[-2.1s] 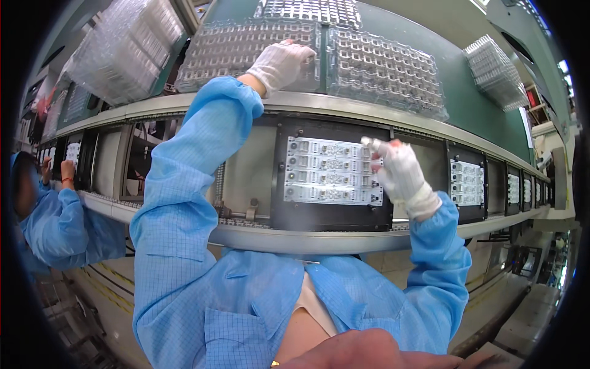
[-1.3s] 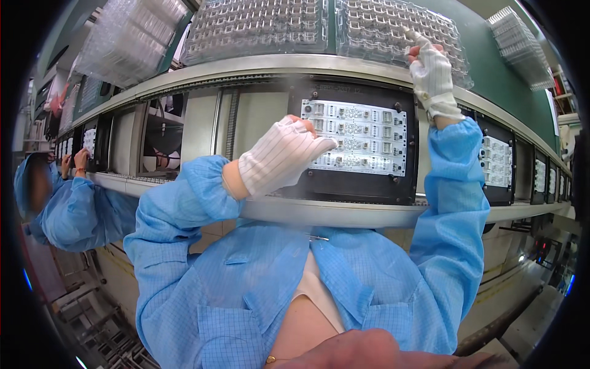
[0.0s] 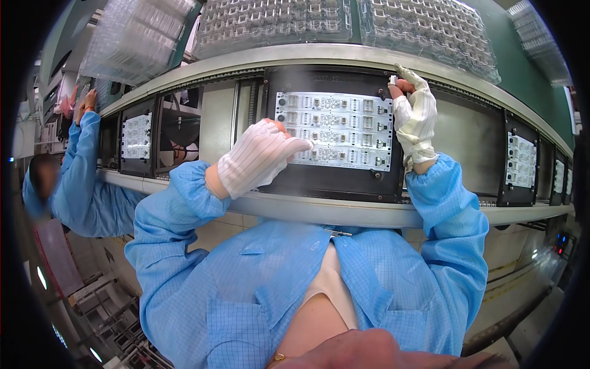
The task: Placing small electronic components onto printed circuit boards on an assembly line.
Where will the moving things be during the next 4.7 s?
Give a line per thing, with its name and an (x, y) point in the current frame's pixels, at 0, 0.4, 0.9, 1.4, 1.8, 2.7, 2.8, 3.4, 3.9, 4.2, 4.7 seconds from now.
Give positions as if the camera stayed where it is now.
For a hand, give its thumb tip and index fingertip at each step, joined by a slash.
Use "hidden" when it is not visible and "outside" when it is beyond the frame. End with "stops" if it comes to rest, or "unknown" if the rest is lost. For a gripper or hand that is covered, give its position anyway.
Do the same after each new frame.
small metal connector: (393, 80) (390, 118) (386, 152) hidden hidden hidden hidden hidden hidden hidden hidden
left hand: (286, 156)/(305, 144) (285, 158)/(302, 141) (282, 120)/(300, 100) (284, 125)/(300, 105) (280, 128)/(294, 110) (327, 111)/(338, 96) (326, 110)/(336, 95) (322, 138)/(340, 126) (320, 160)/(340, 152) (329, 168)/(347, 161) (286, 104)/(306, 92)
right hand: (394, 87)/(402, 69) (397, 128)/(395, 85) (400, 166)/(371, 135) (422, 173)/(394, 147) (422, 176)/(387, 140) (394, 116)/(381, 95) (393, 115)/(380, 95) (390, 130)/(384, 112) (406, 157)/(388, 132) (404, 180)/(391, 158) (414, 53)/(381, 25)

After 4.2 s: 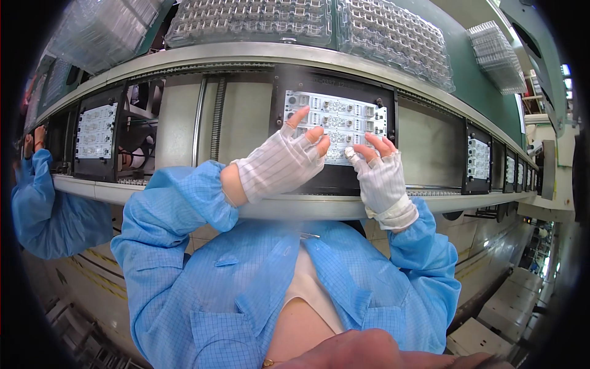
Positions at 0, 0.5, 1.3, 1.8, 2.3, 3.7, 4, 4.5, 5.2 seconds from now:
black carrier with white circuit board panel: (336, 129) (336, 129) (336, 129) (372, 136) (372, 136) (371, 142) (368, 140) (402, 149) (412, 141)
black carrier with white circuit board panel: (97, 131) (97, 131) (97, 131) (97, 131) (97, 131) (97, 131) (97, 131) (101, 135) (188, 125)
left hand: (306, 160)/(321, 154) (276, 109)/(297, 101) (268, 110)/(284, 89) (298, 136)/(316, 114) (288, 121)/(304, 103) (312, 138)/(319, 126) (220, 133)/(230, 114) (119, 163)/(108, 138) (233, 188)/(247, 145)
right hand: (362, 168)/(352, 152) (372, 74)/(353, 52) (379, 101)/(355, 74) (344, 107)/(317, 81) (355, 69)/(329, 40) (416, 145)/(431, 125) (413, 146)/(424, 124) (442, 160)/(450, 135) (403, 66)/(397, 49)

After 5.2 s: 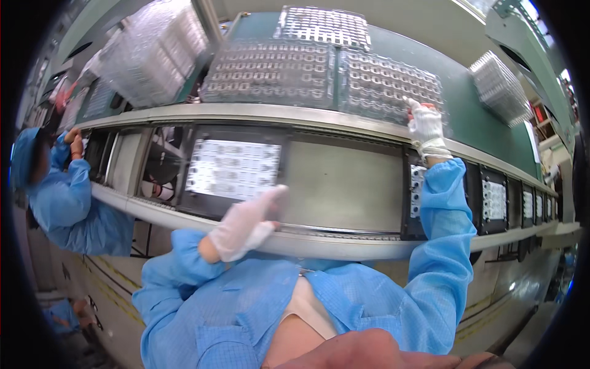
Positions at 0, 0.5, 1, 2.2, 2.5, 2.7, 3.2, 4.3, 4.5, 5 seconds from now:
black carrier with white circuit board panel: (233, 170) (277, 175) stops
small metal connector: hidden (398, 119) (325, 148) (311, 154) (308, 155) stops
left hand: (272, 225)/(286, 191) (238, 94)/(247, 74) (240, 108)/(255, 82) (245, 150)/(261, 136) (247, 149)/(267, 138) (245, 149)/(263, 134) (247, 148)/(264, 137) (241, 149)/(248, 140) (241, 149)/(248, 140) (262, 89)/(268, 76)
right hand: (415, 118)/(409, 102) (405, 122)/(398, 99) (329, 155)/(319, 133) (313, 157)/(308, 140) (310, 158)/(303, 141) (309, 157)/(301, 141) (308, 158)/(296, 140) (305, 152)/(279, 125) (305, 152)/(279, 131) (305, 153)/(287, 137)

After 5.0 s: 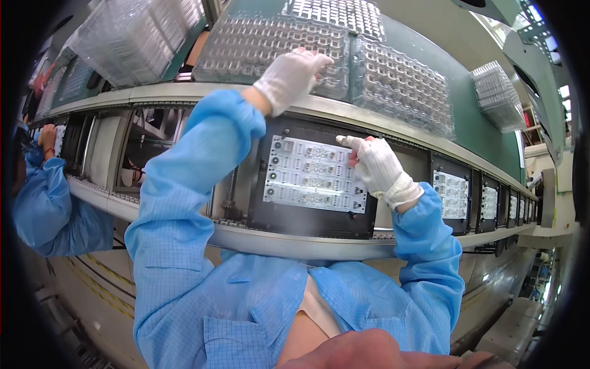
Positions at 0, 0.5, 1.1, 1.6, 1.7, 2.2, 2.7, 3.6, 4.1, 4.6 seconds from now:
small metal connector: hidden hidden (381, 116) (371, 136) (368, 138) (358, 164) (349, 170) (357, 171) stops
left hand: (313, 77)/(326, 64) (317, 77)/(333, 70) (291, 166)/(305, 157) (292, 163)/(312, 153) (293, 162)/(313, 151) (289, 163)/(301, 156) (281, 165)/(298, 156) (311, 51)/(323, 46) (299, 148)/(315, 138) (288, 179)/(303, 172)
right hand: (360, 157)/(343, 139) (405, 95)/(399, 79) (391, 123)/(383, 100) (377, 144)/(374, 122) (374, 147)/(370, 124) (367, 170)/(361, 138) (356, 173)/(340, 150) (390, 127)/(384, 104) (399, 90)/(395, 76) (386, 112)/(382, 90)

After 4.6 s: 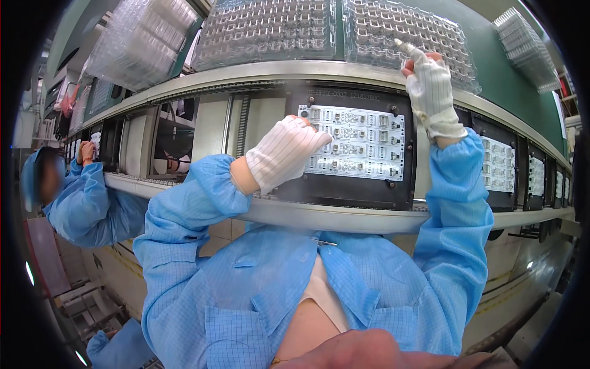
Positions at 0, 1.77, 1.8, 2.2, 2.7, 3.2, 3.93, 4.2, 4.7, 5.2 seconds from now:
small metal connector: hidden hidden hidden hidden hidden (411, 61) (407, 94) (391, 95) (380, 108) (369, 138)
left hand: (309, 148)/(324, 140) (295, 75)/(306, 64) (296, 57)/(307, 46) (291, 15)/(298, 11) (315, 141)/(327, 132) (315, 162)/(330, 153) (309, 159)/(331, 141) (305, 154)/(322, 137) (309, 152)/(324, 144) (327, 123)/(336, 116)
right hand: (411, 68)/(401, 42) (389, 159)/(372, 138) (390, 159)/(374, 137) (428, 99)/(419, 72) (424, 47)/(416, 32) (414, 58)/(408, 34) (405, 100)/(412, 87) (389, 101)/(395, 90) (382, 117)/(386, 96) (378, 145)/(364, 126)

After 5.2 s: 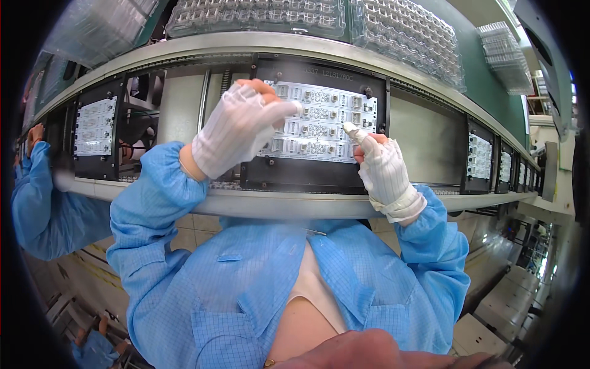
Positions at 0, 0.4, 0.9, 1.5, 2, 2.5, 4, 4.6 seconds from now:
left hand: (277, 121)/(294, 109) (206, 100)/(216, 86) (200, 107)/(207, 93) (138, 149)/(129, 122) (226, 116)/(255, 72) (231, 158)/(269, 138) (190, 235)/(215, 247) (137, 162)/(145, 150)
right hand: (370, 161)/(350, 130) (335, 156)/(299, 116) (335, 149)/(297, 115) (377, 244)/(325, 198) (455, 157)/(421, 87) (427, 164)/(403, 105) (475, 146)/(454, 68) (426, 38)/outside

